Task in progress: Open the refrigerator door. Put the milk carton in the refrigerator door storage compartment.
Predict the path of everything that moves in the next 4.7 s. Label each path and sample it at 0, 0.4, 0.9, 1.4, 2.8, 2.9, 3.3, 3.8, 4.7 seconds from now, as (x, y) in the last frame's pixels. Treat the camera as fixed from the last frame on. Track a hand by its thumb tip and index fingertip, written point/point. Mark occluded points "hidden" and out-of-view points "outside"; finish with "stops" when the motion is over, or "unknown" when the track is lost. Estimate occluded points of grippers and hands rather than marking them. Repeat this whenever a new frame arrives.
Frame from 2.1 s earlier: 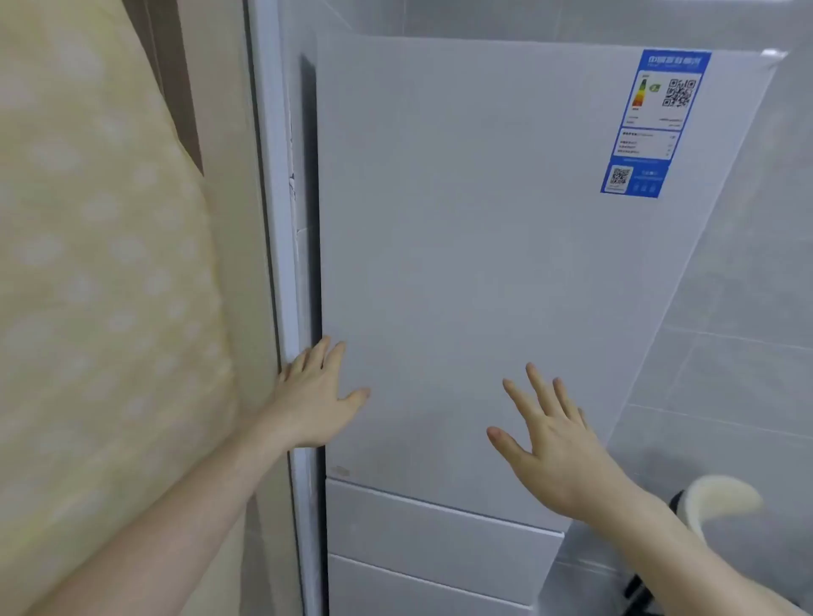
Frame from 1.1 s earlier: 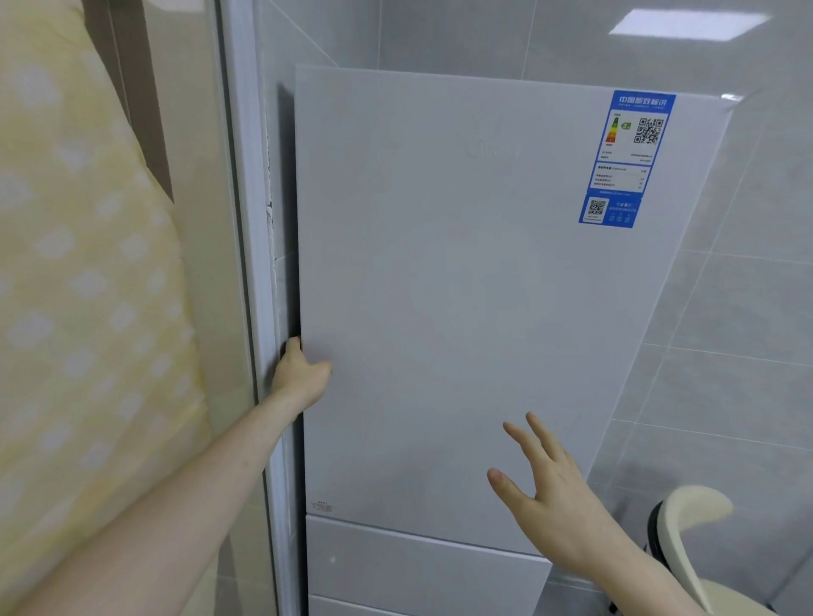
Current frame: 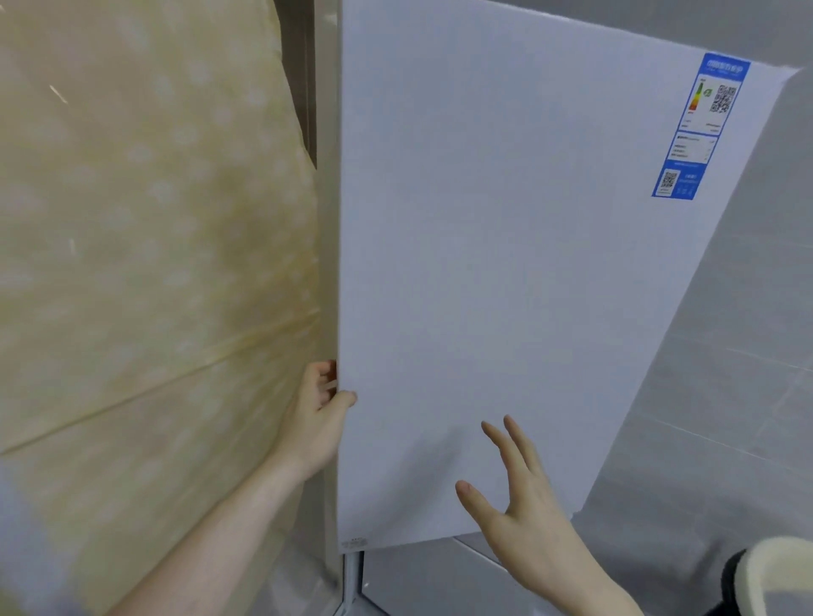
white refrigerator door: (514, 273) (659, 400) outside outside hidden hidden hidden hidden hidden
left hand: (354, 394)/(347, 373) (357, 529)/(383, 512) outside/(327, 597) outside unknown
right hand: (461, 481)/(482, 417) outside outside outside unknown

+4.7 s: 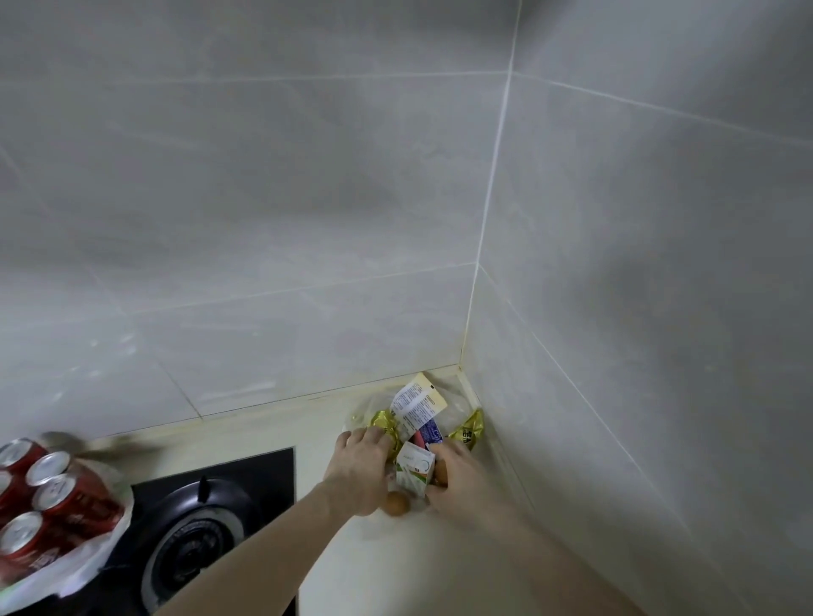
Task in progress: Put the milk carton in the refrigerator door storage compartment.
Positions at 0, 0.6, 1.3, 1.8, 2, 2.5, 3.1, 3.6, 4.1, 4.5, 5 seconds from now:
white and green milk carton: (372, 469) (375, 471) (374, 458) (380, 463) (366, 477) outside hidden hidden hidden hidden hidden
white and green milk carton: (414, 469) (414, 469) (425, 464) (454, 483) (464, 502) outside hidden hidden hidden hidden hidden
left hand: (390, 465)/(392, 438) (354, 477)/(367, 437) (363, 459)/(371, 431) (371, 478)/(374, 444) (355, 497)/(359, 459) outside unknown
right hand: (422, 486)/(424, 452) (416, 480)/(417, 442) (426, 459)/(423, 447) (465, 507)/(460, 475) (471, 532)/(471, 505) outside unknown

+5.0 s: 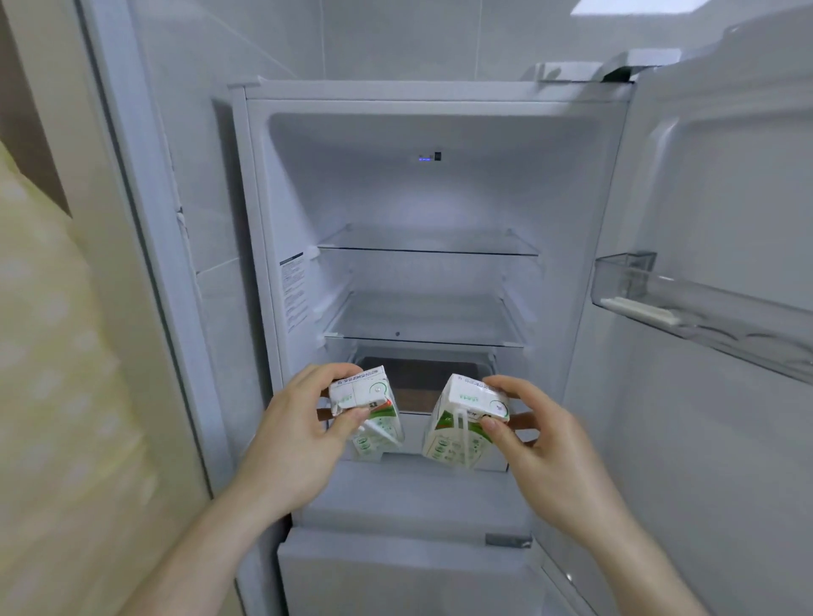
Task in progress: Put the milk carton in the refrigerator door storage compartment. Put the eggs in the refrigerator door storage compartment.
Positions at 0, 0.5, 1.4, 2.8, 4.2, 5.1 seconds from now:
white and green milk carton: (367, 411) (414, 387) (542, 416) (605, 501) (592, 498) hidden
white and green milk carton: (464, 420) (504, 412) (636, 518) (669, 554) (647, 552) hidden
left hand: (362, 407)/(364, 374) (413, 393)/(418, 364) (547, 424)/(557, 393) (599, 488)/(625, 471) (451, 507)/(477, 485) outside
right hand: (485, 417)/(483, 382) (527, 417)/(524, 384) (655, 519)/(653, 484) (693, 562)/(683, 519) (604, 536)/(592, 497) outside

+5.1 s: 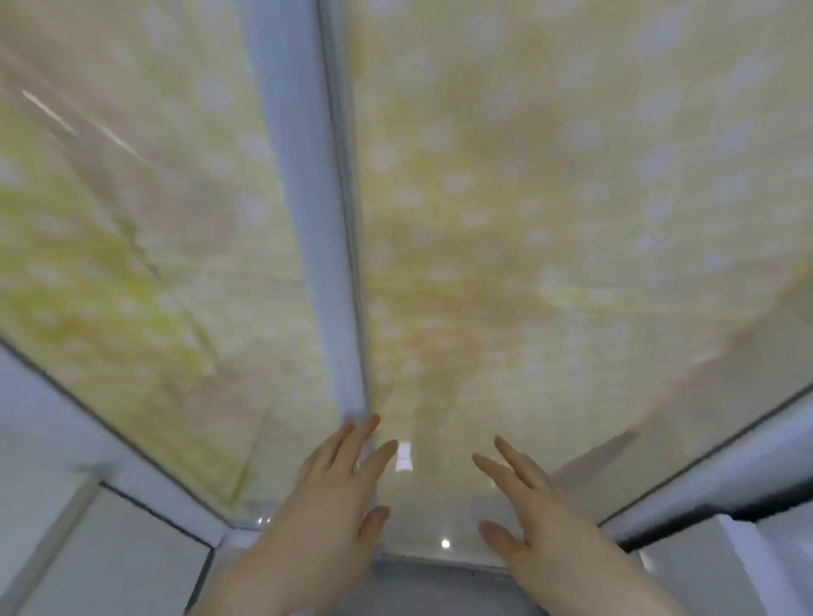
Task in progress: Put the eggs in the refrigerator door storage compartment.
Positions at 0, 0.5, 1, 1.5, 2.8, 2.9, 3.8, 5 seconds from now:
left hand: (391, 497)/(399, 430) outside outside outside outside outside outside outside
right hand: (475, 514)/(467, 445) (94, 595)/(74, 516) outside outside outside outside outside outside

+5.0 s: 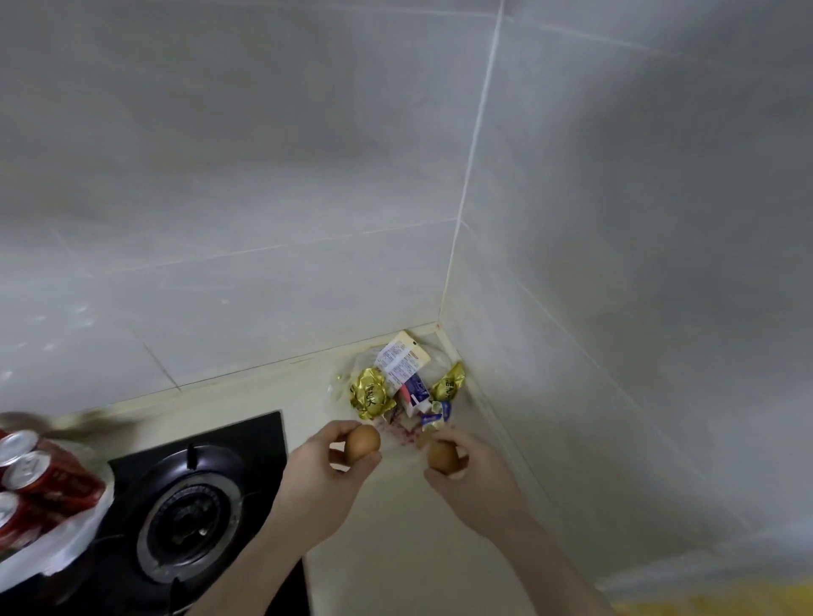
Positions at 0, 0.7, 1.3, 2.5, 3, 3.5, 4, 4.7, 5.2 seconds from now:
brown egg: (362, 443) (546, 554) outside hidden hidden hidden hidden hidden hidden
brown egg: (442, 456) (645, 612) outside hidden hidden hidden hidden hidden hidden
left hand: (376, 450)/(366, 431) (570, 586)/(559, 546) outside unknown
right hand: (427, 476)/(429, 444) outside/(664, 612) unknown

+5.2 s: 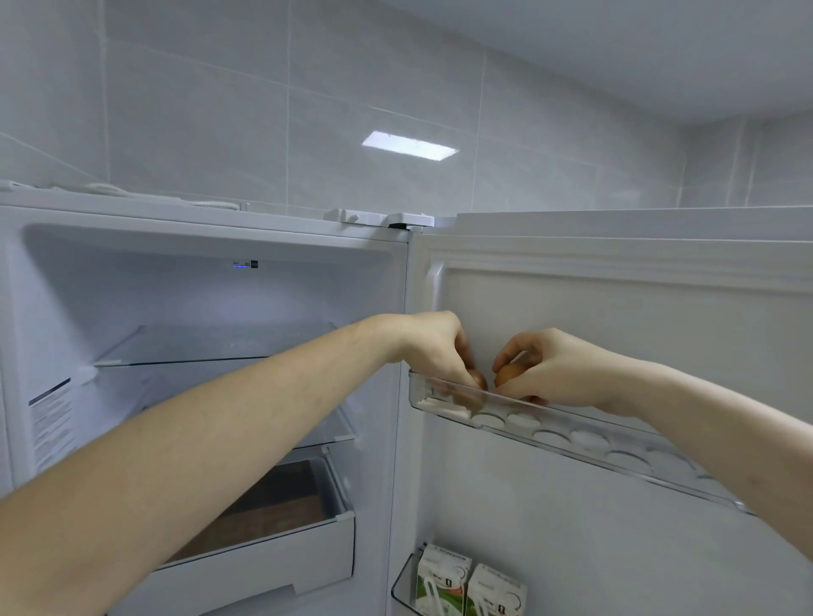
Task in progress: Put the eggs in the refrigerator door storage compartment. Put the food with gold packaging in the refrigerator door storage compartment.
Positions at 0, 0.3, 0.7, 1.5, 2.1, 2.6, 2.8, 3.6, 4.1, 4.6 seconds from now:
brown egg: (513, 380) (508, 399) (503, 400) (486, 408) (486, 408) hidden hidden hidden hidden hidden
left hand: (484, 393)/(465, 385) (452, 348)/(457, 350) (439, 364)/(449, 370) (392, 356)/(418, 356) outside/(156, 525) outside outside unknown
right hand: (499, 396)/(497, 377) (500, 396)/(491, 396) (495, 395)/(481, 406) (482, 354)/(481, 349) outside/(272, 537) outside outside unknown

